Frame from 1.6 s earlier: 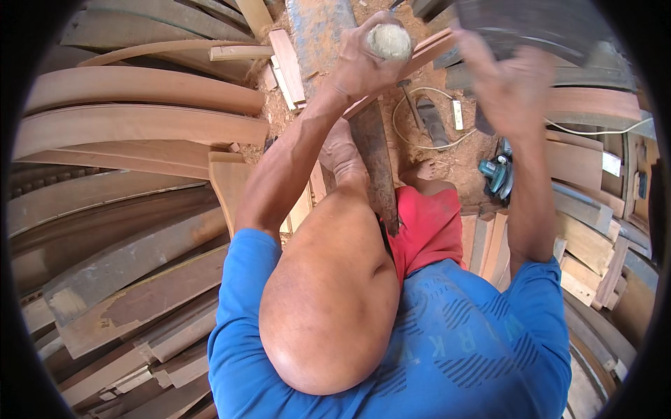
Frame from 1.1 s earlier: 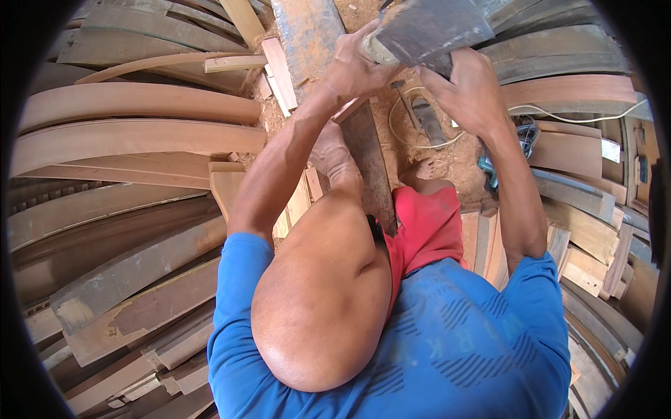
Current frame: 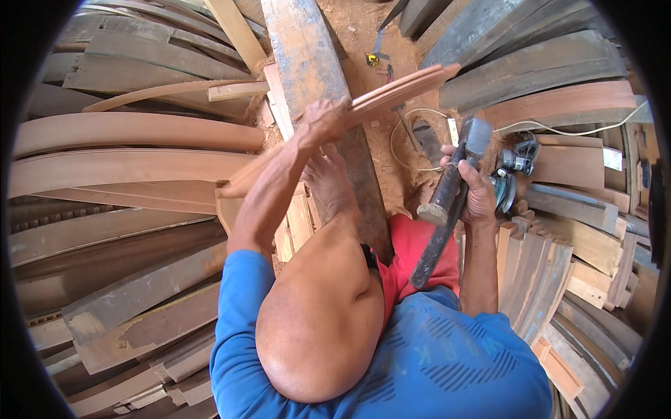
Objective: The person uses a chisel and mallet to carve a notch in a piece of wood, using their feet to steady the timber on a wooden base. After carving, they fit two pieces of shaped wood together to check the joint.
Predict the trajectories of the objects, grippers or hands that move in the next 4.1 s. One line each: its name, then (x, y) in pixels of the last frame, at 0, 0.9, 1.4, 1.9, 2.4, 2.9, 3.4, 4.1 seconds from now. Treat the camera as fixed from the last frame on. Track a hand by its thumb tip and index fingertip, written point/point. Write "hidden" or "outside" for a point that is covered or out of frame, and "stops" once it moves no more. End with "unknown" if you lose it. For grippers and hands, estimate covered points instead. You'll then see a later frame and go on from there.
curved grooved wood piece: (341, 117) (332, 103) (326, 104) (276, 62) (317, 86) (329, 114) (329, 115) (314, 112)
chisel with worn round handle: (446, 191) (445, 200) (459, 197) (457, 176) (425, 151) (422, 146) (429, 153) (309, 35)
dark square-headed mallet: (454, 204) (452, 215) (467, 213) (467, 192) (433, 169) (431, 179) (438, 188) (412, 88)
left hand: (340, 122)/(344, 109) (352, 112)/(308, 101) (343, 98)/(297, 94) (267, 29)/(279, 24) (302, 109)/(301, 86) (324, 137)/(320, 110) (328, 105)/(327, 103) (338, 20)/(327, 20)
right hand: (462, 161)/(448, 148) (459, 174)/(445, 167) (473, 175)/(461, 168) (468, 152)/(458, 149) (439, 130)/(428, 130) (437, 122)/(419, 126) (448, 126)/(428, 130) (402, 40)/(388, 35)

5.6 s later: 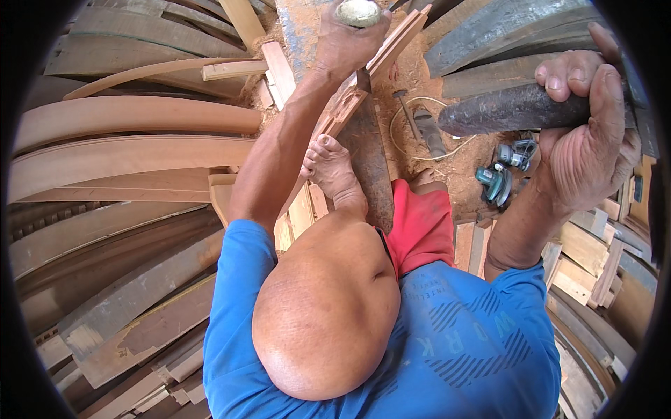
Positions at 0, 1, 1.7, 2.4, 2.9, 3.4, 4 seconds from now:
dark square-headed mallet: (566, 105) (569, 89) (386, 2) (525, 81) (447, 30) (544, 81) (549, 86)
left hand: (383, 17)/(365, 9) (371, 10)/(360, 7) (380, 24)/(376, 17) (387, 23)/(385, 21) (375, 37)/(373, 29) (381, 28)/(375, 14) (391, 37)/(386, 21)
right hand: (608, 84)/(587, 31) (597, 52)/(571, 5) (418, 7)/(432, 3) outside (423, 37)/(432, 12) (515, 12)/outside (537, 13)/outside

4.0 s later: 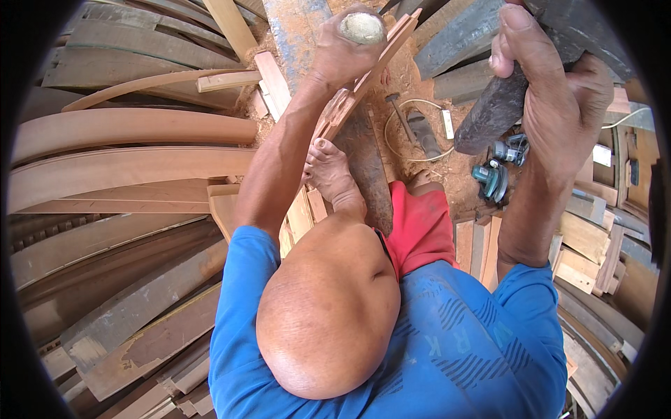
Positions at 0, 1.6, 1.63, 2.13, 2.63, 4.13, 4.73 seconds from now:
chisel with worn round handle: (359, 34) (358, 40) (360, 40) (365, 37) (363, 37) (339, 76) (235, 71)
dark square-headed mallet: (529, 68) (439, 20) (457, 17) (480, 74) (464, 59) (461, 133) (317, 22)
left hand: (380, 40)/(375, 25) (382, 47)/(376, 31) (385, 45)/(379, 30) (383, 41)/(380, 29) (381, 53)/(372, 38) (359, 71)/(358, 66) (266, 44)/(256, 41)
right hand: (511, 1)/outside (441, 23)/(445, 24) (464, 11)/(454, 11) (425, 7)/outside (424, 49)/(430, 51) (421, 116)/(425, 121) (314, 44)/(330, 24)

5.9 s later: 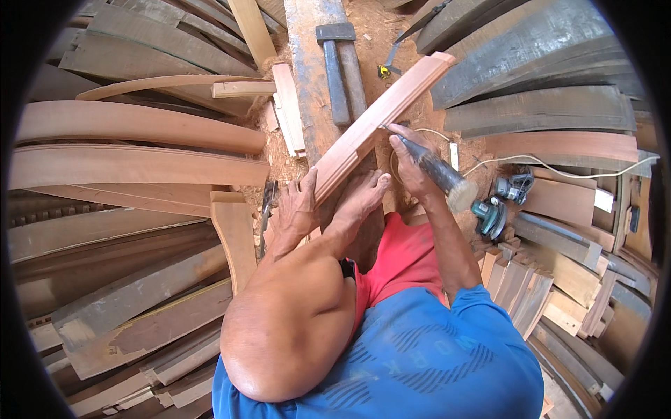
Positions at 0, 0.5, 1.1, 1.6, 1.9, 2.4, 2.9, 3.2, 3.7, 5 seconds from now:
curved grooved wood piece: (362, 134) (362, 118) (353, 113) (350, 119) (348, 117) (349, 119) (368, 116) (365, 125) (343, 129) (349, 144)
chisel with worn round handle: (430, 166) (445, 177) (387, 179) (400, 166) (385, 183) (400, 160) (451, 162) (481, 161) (474, 163) (422, 91)
left hand: (329, 243)/(328, 196) (389, 236)/(404, 156) (370, 239)/(387, 173) (373, 226)/(395, 164) (371, 242)/(393, 174) (380, 238)/(402, 172) (387, 216)/(409, 161) (378, 219)/(392, 174) (313, 178)/(314, 159) (300, 172)/(304, 141)
right hand: (397, 140)/(393, 128) (412, 148)/(410, 138) (364, 159)/(360, 146) (369, 142)/(364, 128) (360, 160)/(353, 145) (365, 139)/(360, 123) (401, 143)/(398, 133) (431, 141)/(429, 132) (422, 149)/(421, 141) (393, 144)/(399, 150)

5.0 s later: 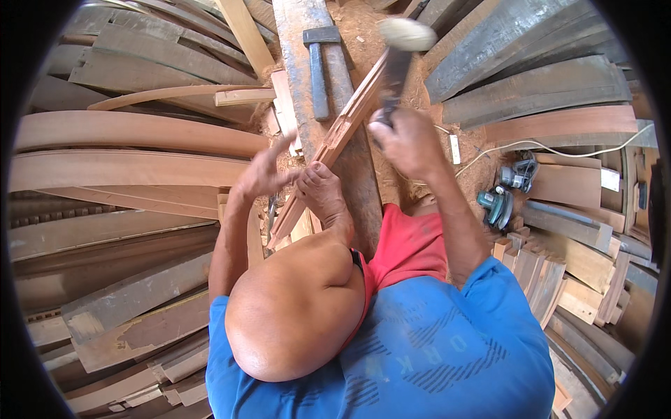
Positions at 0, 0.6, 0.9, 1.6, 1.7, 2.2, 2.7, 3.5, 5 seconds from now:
chisel with worn round handle: (395, 75) (235, 105) (241, 91) (351, 55) (348, 54) (337, 57) (337, 58) (351, 61) (341, 61)
dark square-headed mallet: (318, 70) (318, 72) (317, 62) (522, 170) (539, 182) (524, 165) (515, 169) (518, 164) (465, 95)
left hand: (294, 165)/(296, 136) (262, 92)/(250, 87) (271, 80)/(259, 79) (371, 60)/(348, 40) (368, 55)/(343, 35) (357, 48)/(341, 43) (358, 51)/(342, 46) (366, 57)/(349, 47) (357, 55)/(345, 49)
right hand: (374, 127)/(381, 133) (305, 87)/(329, 75) (311, 73)/(315, 74) (576, 120)/(573, 81) (605, 151)/(608, 118) (611, 137)/(600, 116) (591, 135)/(582, 100) (590, 127)/(585, 95) (435, 72)/(448, 63)

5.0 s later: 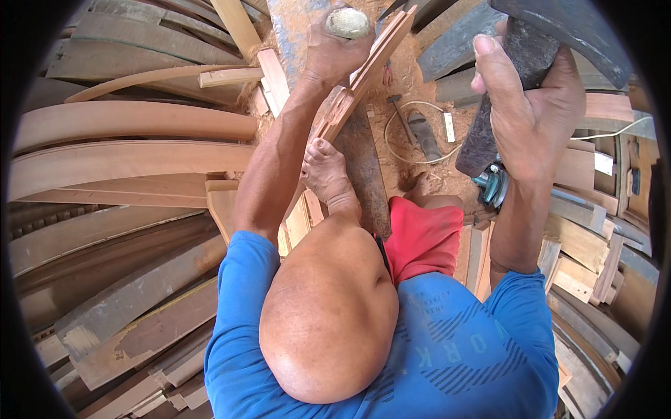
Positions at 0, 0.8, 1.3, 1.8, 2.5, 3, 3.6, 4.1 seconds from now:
chisel with worn round handle: (347, 28) (337, 53) (339, 37) (349, 53) (353, 38) (346, 25) (351, 31) (357, 35)
dark square-headed mallet: (519, 68) (408, 53) (501, 61) (416, 45) (436, 36) (465, 60) (504, 61) (460, 46)
left hand: (366, 23)/(352, 17) (371, 53)/(362, 31) (361, 35)/(347, 23) (377, 47)/(365, 36) (374, 40)/(365, 33) (370, 28)/(355, 17) (371, 29)/(353, 17) (378, 37)/(373, 26)
right hand: (482, 40)/(492, 33) (405, 69)/(415, 44) (469, 47)/(476, 8) (411, 56)/(424, 36) (415, 39)/(424, 17) (431, 48)/(440, 42) (472, 42)/(483, 27) (427, 30)/(439, 16)

